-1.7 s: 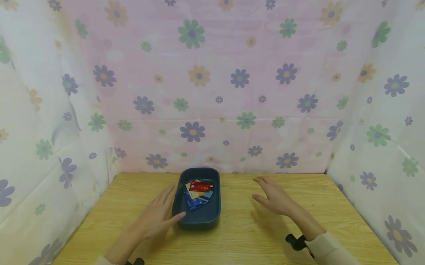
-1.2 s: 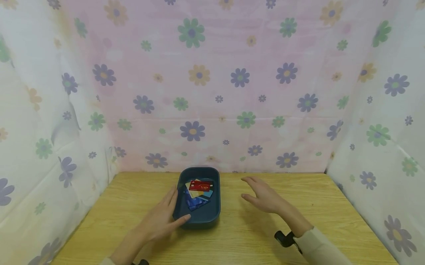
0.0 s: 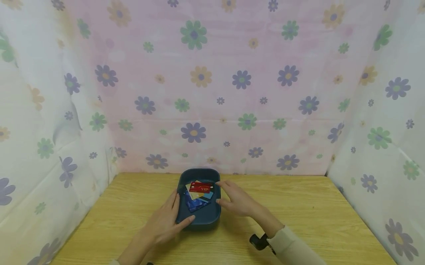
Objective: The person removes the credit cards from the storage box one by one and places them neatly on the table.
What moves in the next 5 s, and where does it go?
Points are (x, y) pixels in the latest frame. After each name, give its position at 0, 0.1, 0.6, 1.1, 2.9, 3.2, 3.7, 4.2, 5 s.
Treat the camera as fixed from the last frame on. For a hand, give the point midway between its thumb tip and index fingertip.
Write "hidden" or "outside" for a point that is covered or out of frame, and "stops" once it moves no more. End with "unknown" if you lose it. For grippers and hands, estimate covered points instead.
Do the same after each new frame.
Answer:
red VIP card: (202, 188) (202, 188) (202, 188) (200, 187) hidden (194, 190) (193, 191) (194, 189) (194, 186)
right hand: (211, 191) (210, 191) (201, 187) (197, 183) unknown

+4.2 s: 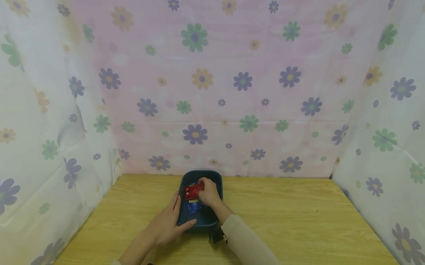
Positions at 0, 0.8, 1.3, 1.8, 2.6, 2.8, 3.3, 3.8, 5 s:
red VIP card: (195, 191) (196, 187) (196, 187) (198, 189) (208, 190) (211, 190) (217, 190) (226, 188) (241, 188)
right hand: (195, 187) (195, 182) (195, 183) (198, 184) (208, 185) (210, 185) (216, 185) (225, 184) (240, 185)

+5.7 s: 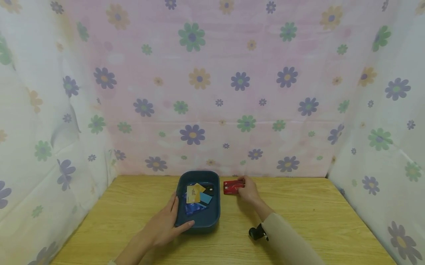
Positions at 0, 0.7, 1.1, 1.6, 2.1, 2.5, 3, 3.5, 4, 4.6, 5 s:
right hand: (235, 185) (231, 185) (231, 185) (231, 185) (231, 186) (233, 184) (234, 183) (229, 187) (223, 190) (216, 191) (208, 194)

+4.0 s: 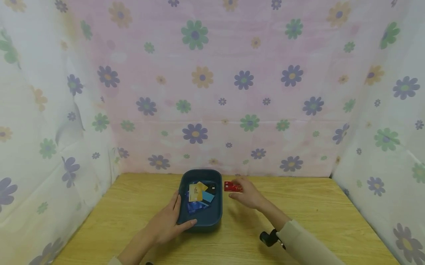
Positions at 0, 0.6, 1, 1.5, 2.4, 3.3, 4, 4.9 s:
right hand: (225, 189) (218, 191) (210, 193) (199, 195) (194, 190) stops

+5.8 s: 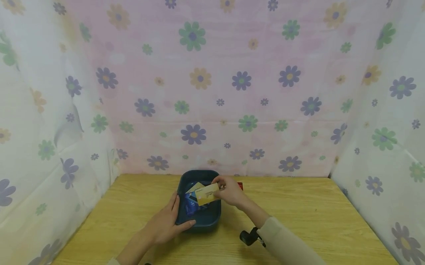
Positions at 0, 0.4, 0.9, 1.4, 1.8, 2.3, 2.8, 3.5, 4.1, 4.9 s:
cream and gold card: (208, 194) (213, 193) (220, 193) (225, 193) (230, 192) (237, 191) (245, 190) (253, 188) (257, 186) (256, 187)
right hand: (208, 190) (214, 189) (220, 189) (225, 190) (229, 188) (237, 187) (244, 187) (252, 186) stops

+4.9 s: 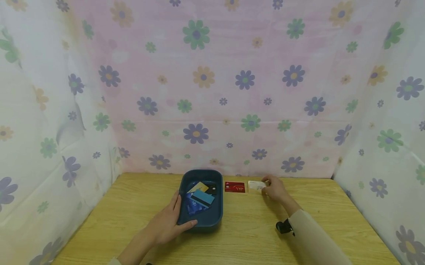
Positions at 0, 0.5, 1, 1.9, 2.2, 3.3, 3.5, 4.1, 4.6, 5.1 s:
right hand: (258, 186) (258, 185) (257, 186) (257, 186) (258, 185) (240, 193) (237, 195) (227, 198) (215, 199) (205, 202)

